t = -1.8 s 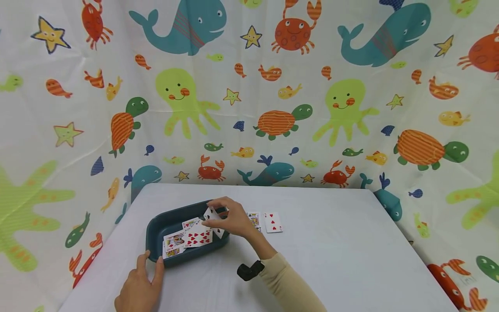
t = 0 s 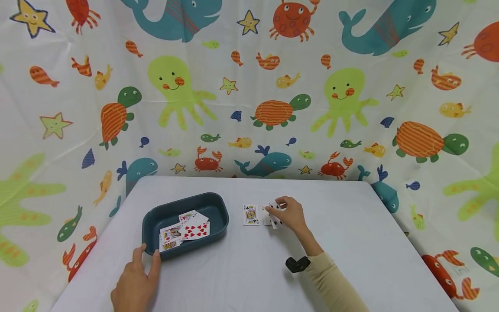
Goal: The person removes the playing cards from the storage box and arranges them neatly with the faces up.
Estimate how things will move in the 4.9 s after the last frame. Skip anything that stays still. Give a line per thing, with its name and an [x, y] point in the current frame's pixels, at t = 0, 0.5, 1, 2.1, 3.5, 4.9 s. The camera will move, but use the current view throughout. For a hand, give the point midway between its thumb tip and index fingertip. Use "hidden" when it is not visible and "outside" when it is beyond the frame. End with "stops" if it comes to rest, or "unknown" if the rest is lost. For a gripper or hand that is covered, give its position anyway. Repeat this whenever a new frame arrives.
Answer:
five of spades playing card: [275, 216] [283, 213] [286, 216] hidden [290, 215] [290, 215]
right hand: [267, 206] [277, 206] [281, 208] [261, 198] [197, 207] [182, 226]

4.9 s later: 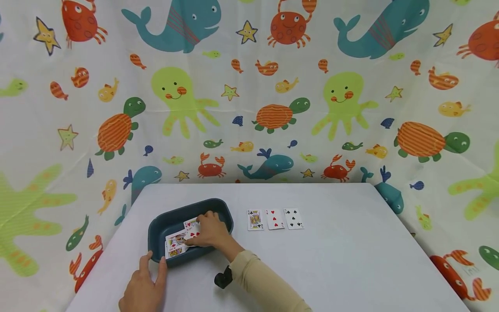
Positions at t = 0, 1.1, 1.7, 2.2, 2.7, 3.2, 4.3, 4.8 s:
ten of hearts playing card: [193, 236] [192, 231] [190, 223] [197, 217] [212, 222] [241, 222] [278, 225] [293, 229]
right hand: [186, 233] [187, 237] [183, 225] [191, 216] [206, 216] [237, 216] [274, 225] [284, 230]

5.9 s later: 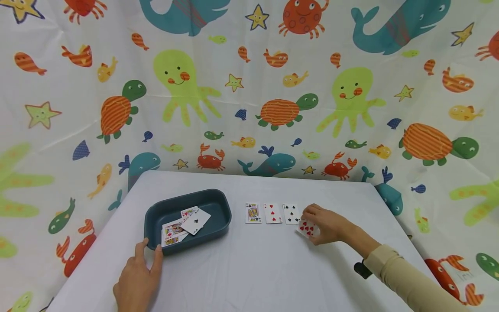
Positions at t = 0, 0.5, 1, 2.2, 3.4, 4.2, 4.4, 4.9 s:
ten of hearts playing card: [307, 227] [313, 224] [313, 219] [309, 215] stops
right hand: [301, 232] [306, 229] [306, 224] [299, 219] [254, 225] [225, 209] [221, 205] [210, 202]

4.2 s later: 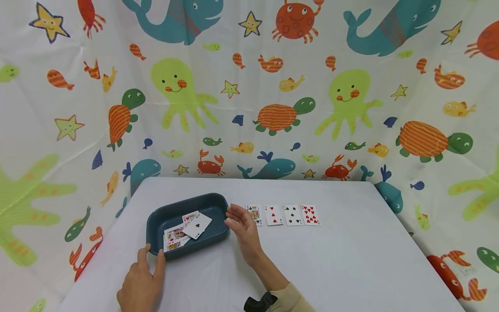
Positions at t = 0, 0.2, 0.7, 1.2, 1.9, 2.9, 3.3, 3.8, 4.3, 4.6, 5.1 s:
ace of clubs playing card: [197, 225] [197, 225] [197, 225] [197, 225] [197, 225] [196, 226] [196, 227] [193, 223] [190, 215] [194, 215] [209, 225]
right hand: [225, 213] [221, 210] [210, 207] [194, 209] [183, 221] [186, 229] [187, 229] [184, 225] [181, 217] [185, 216] [203, 225]

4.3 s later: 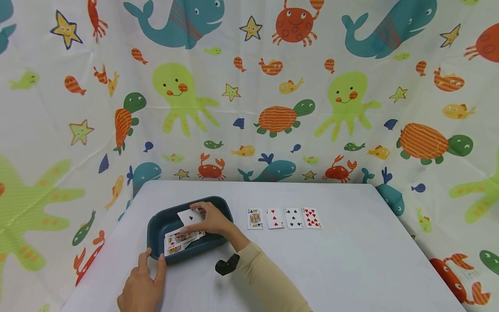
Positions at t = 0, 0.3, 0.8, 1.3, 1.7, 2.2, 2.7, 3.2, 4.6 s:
ace of clubs playing card: [191, 218] [195, 218] [210, 226] [238, 237] [252, 240] [257, 247] [258, 249] [258, 247] [263, 246]
right hand: [182, 219] [186, 218] [204, 227] [229, 238] [243, 241] [249, 250] [250, 256] [250, 255] [241, 248]

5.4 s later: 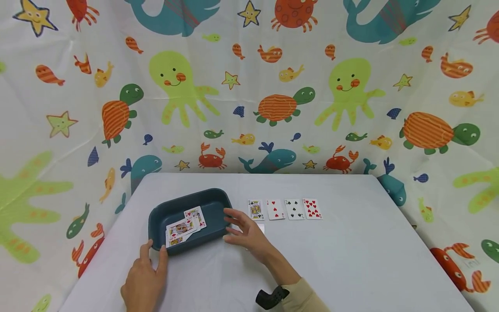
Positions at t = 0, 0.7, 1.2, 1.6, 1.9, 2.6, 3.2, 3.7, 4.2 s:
right hand: [219, 224] [197, 211] [180, 212] [171, 216] [169, 220] [170, 225] [171, 230] [168, 228] [167, 220]

